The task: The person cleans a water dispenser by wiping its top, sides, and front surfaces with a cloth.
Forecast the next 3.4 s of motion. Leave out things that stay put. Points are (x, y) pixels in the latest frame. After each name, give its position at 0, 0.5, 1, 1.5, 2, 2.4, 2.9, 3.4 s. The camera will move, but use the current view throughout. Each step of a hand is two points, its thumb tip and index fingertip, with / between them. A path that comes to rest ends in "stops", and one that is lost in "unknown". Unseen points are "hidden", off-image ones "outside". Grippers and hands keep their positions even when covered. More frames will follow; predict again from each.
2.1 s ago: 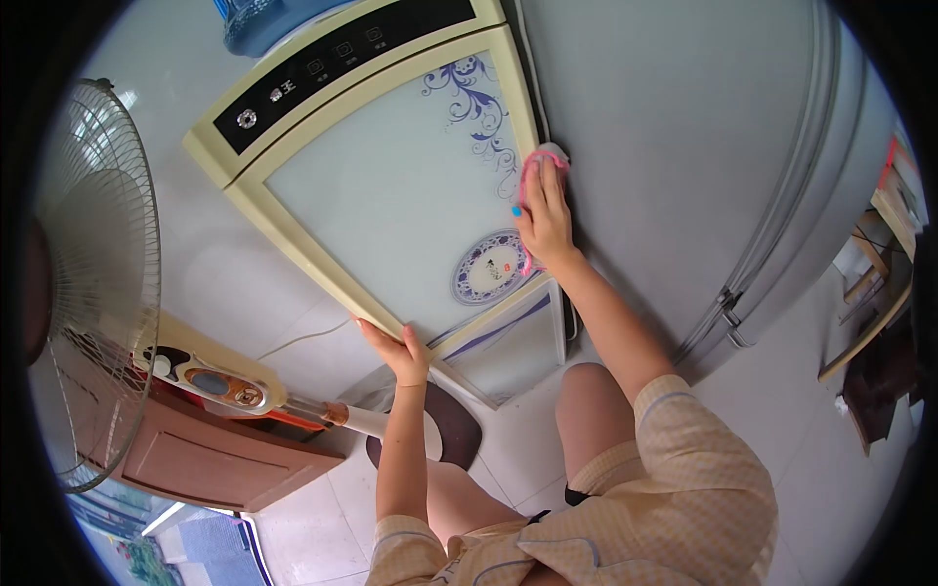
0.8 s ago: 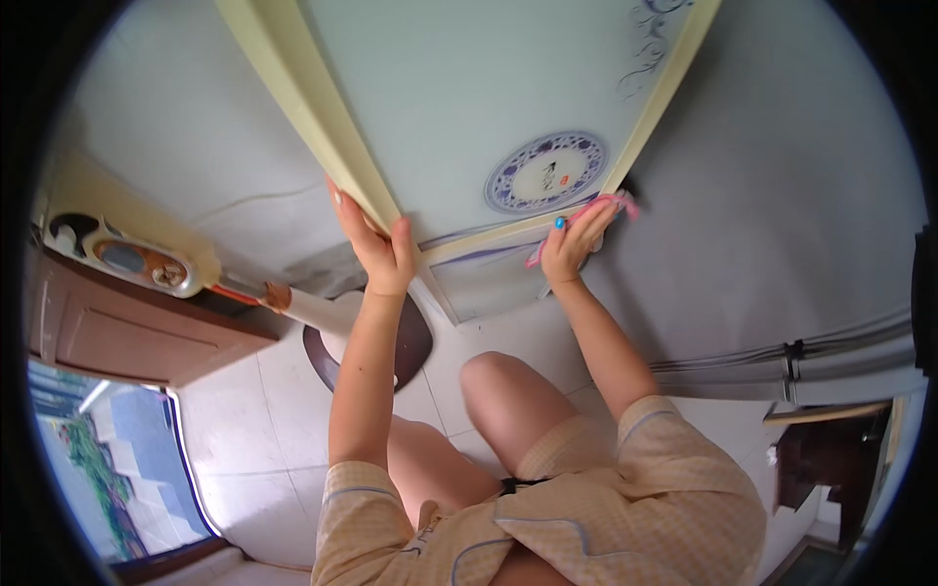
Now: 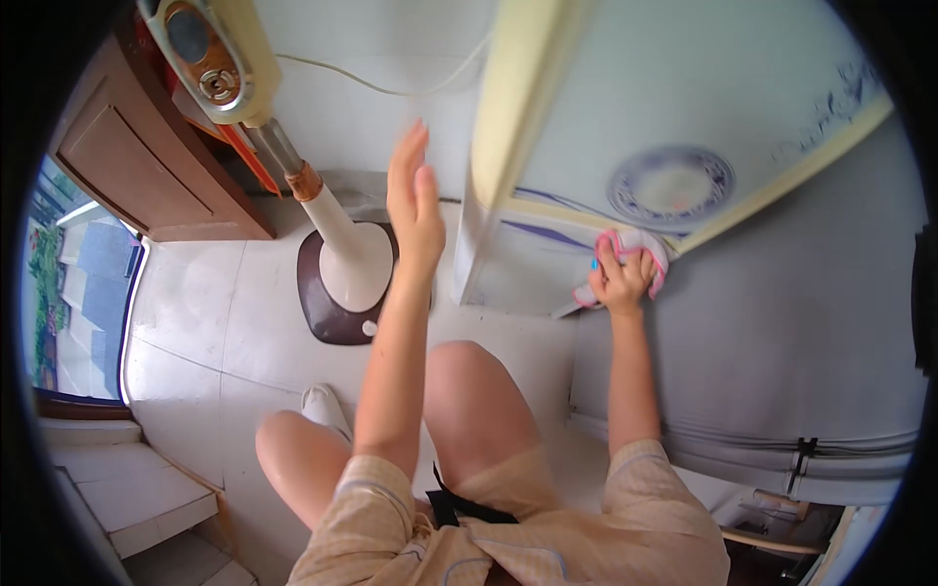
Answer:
white cloth with pink trim: (630, 252) (556, 247) (461, 254) (483, 221) (433, 234) (440, 177) (430, 246) (431, 215)
left hand: (426, 164)/(418, 129) (448, 260)/(450, 249) (421, 262)/(430, 258) (430, 270)/(419, 258) (453, 230)/(444, 197) (508, 123)/(462, 86) (466, 230)/(459, 201) (489, 183)/(467, 153)
right hand: (597, 264)/(598, 236) (544, 268)/(524, 255) (448, 267)/(429, 237) (493, 231)/(469, 199) (471, 251)/(448, 241) (500, 124)/(478, 89) (483, 137)/(479, 93) (485, 138)/(485, 96)

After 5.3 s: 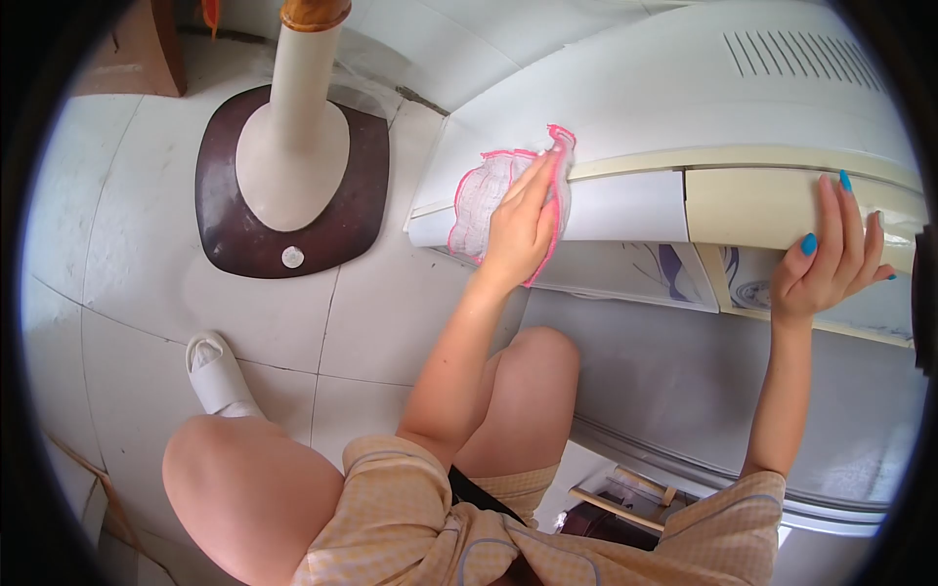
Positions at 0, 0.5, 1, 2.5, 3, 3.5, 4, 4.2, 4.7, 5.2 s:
white cloth with pink trim: (498, 202) (440, 225) (466, 233) (449, 209) (460, 224) (428, 210) (427, 208) (448, 205) (419, 217) (415, 203)
left hand: (554, 209)/(566, 158) (448, 202)/(432, 191) (519, 225)/(493, 189) (471, 237)/(454, 208) (479, 246)/(443, 226) (441, 219)/(425, 217) (440, 217)/(427, 211) (470, 217)/(455, 210) (435, 224)/(424, 226) (423, 207)/(420, 203)

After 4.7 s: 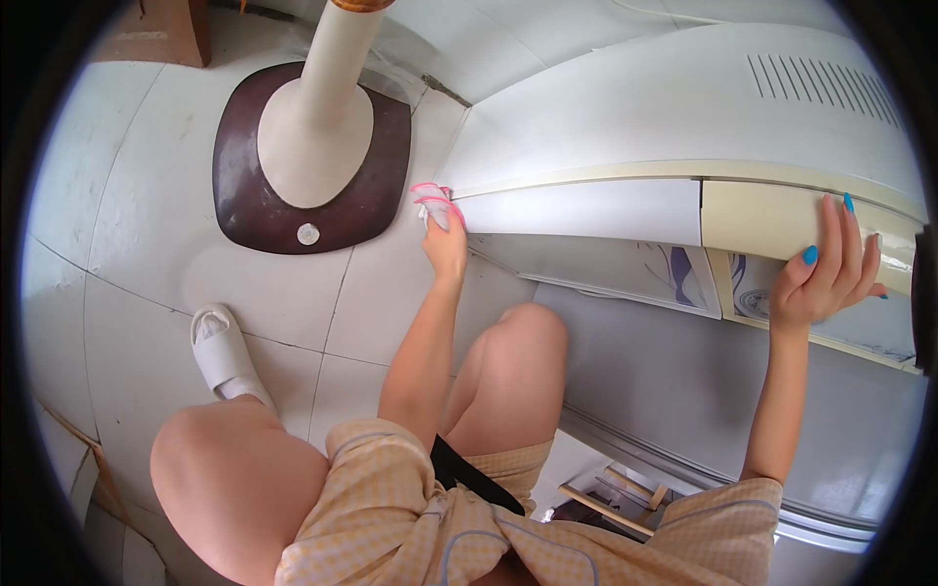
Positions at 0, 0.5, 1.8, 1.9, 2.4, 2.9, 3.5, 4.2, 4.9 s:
white cloth with pink trim: (437, 204) (434, 190) (429, 203) (441, 204) (542, 239) (689, 255) (730, 296) (705, 263) (702, 281)
left hand: (452, 211)/(441, 213) (442, 194)/(438, 191) (439, 222)/(445, 225) (455, 223)/(461, 227) (565, 240)/(559, 227) (659, 244)/(685, 193) (696, 261)/(749, 242) (680, 251)/(730, 245) (671, 201)/(704, 206)
right hand: (818, 251)/(825, 199) (818, 249)/(823, 201) (824, 253)/(835, 211) (822, 264)/(835, 218) (813, 298)/(848, 290) (673, 342)/(729, 279) (739, 340)/(747, 333) (645, 302)/(695, 289) (666, 297)/(709, 289)

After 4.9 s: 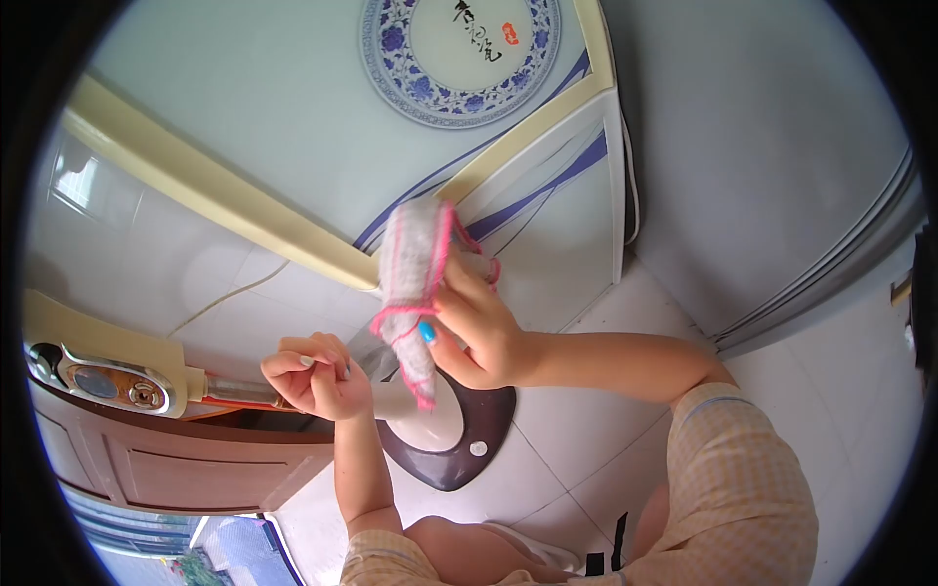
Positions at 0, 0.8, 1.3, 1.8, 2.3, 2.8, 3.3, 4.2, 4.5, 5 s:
white cloth with pink trim: (418, 278) (542, 148) (464, 247) (551, 155) (606, 132) (563, 148) (433, 296) (560, 167) (494, 233) (480, 236)
left hand: (325, 361)/(305, 360) (385, 306)/(338, 266) (400, 290)/(345, 265) (396, 301)/(347, 263) (393, 299)/(349, 262) (394, 301)/(351, 264) (366, 329)/(359, 267) (375, 319)/(354, 268) (380, 310)/(347, 269) (388, 311)/(352, 269)
right hand: (435, 330)/(405, 291) (500, 198)/(497, 155) (449, 308)/(425, 281) (522, 196)/(524, 162) (587, 151)/(591, 118) (532, 202)/(537, 152) (449, 335)/(431, 314) (511, 229)/(517, 183) (492, 268)/(482, 242) (496, 267)/(483, 248)

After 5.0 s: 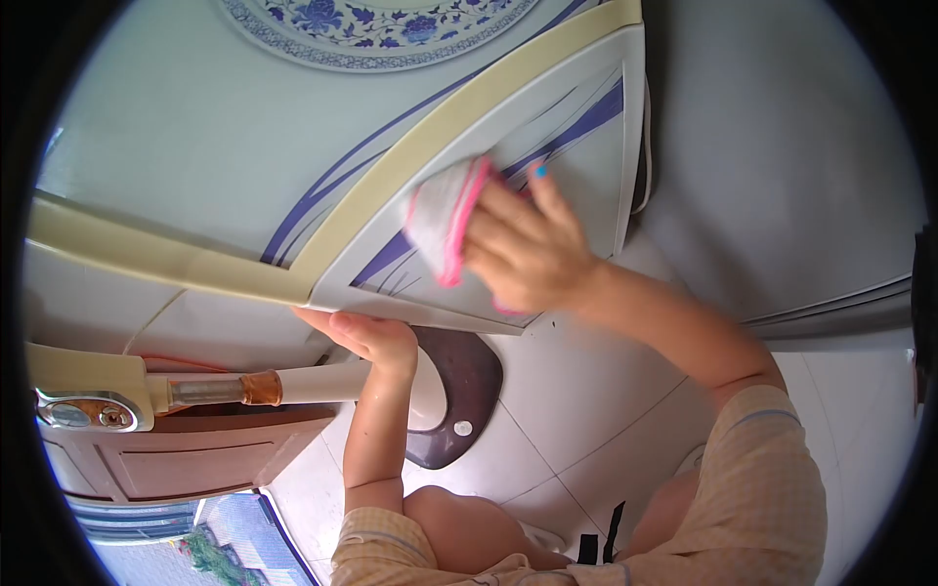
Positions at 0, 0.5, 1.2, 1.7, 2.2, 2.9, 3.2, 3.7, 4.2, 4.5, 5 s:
white cloth with pink trim: (448, 217) (508, 163) (686, 238) (658, 45) (627, 196) (621, 228) (663, 226) (639, 317) (633, 333) (605, 338) (601, 363)
left hand: (330, 323)/(292, 264) (331, 320)/(292, 265) (329, 321)/(296, 256) (327, 322)/(289, 262) (324, 321)/(290, 265) (328, 316)/(277, 270) (437, 383)/(380, 378) (584, 289)/(584, 298) (517, 337)/(543, 335) (509, 349)/(553, 346) (509, 355)/(542, 343)
right hand: (470, 257)/(453, 232) (507, 215)/(488, 184) (682, 302)/(671, 266) (596, 97)/(635, 41) (590, 214)/(612, 198) (601, 239)/(617, 229) (693, 248)/(667, 199) (674, 249)/(654, 235) (704, 302)/(685, 308) (685, 318)/(674, 321) (676, 378)/(657, 356)

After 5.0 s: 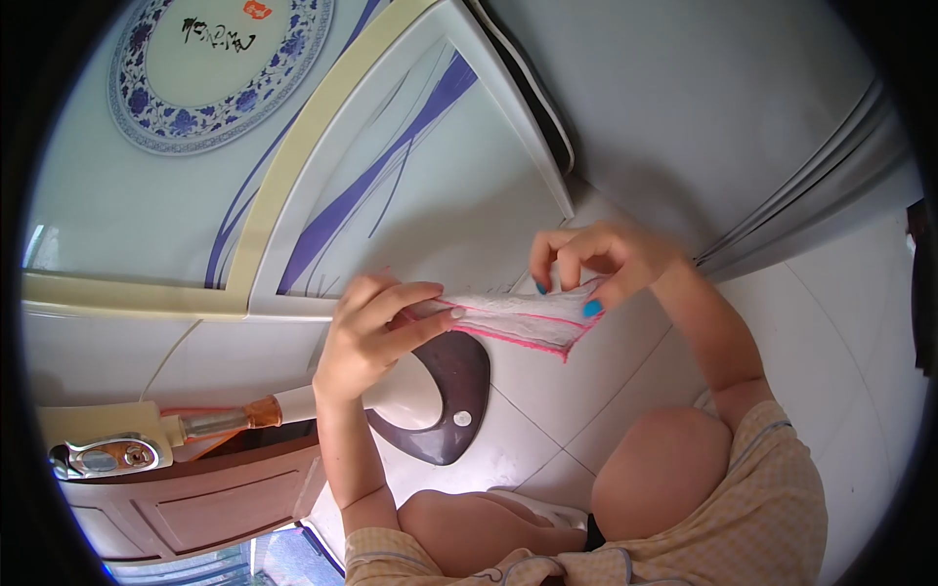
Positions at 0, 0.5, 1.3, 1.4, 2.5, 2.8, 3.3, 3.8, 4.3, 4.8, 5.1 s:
white cloth with pink trim: (513, 318) (553, 190) (368, 277) (419, 128) (459, 295) (353, 278) (443, 299) (275, 264) (490, 157) (444, 69) (528, 166)
left hand: (427, 328)/(449, 311) (369, 325)/(378, 316) (262, 369)/(213, 308) (266, 363)/(208, 309) (270, 313)/(225, 300) (298, 297)/(259, 281) (301, 300)/(268, 279) (318, 318)/(303, 280) (314, 330)/(293, 278) (305, 332)/(306, 279) (298, 333)/(309, 283)
right hand: (601, 318)/(575, 300) (603, 179)/(531, 129) (367, 291)/(340, 270) (409, 170)/(391, 131) (460, 308)/(437, 314) (363, 294)/(323, 271) (447, 314)/(446, 295) (300, 289)/(295, 242) (466, 187)/(482, 159) (422, 108)/(455, 40) (503, 181)/(518, 140)

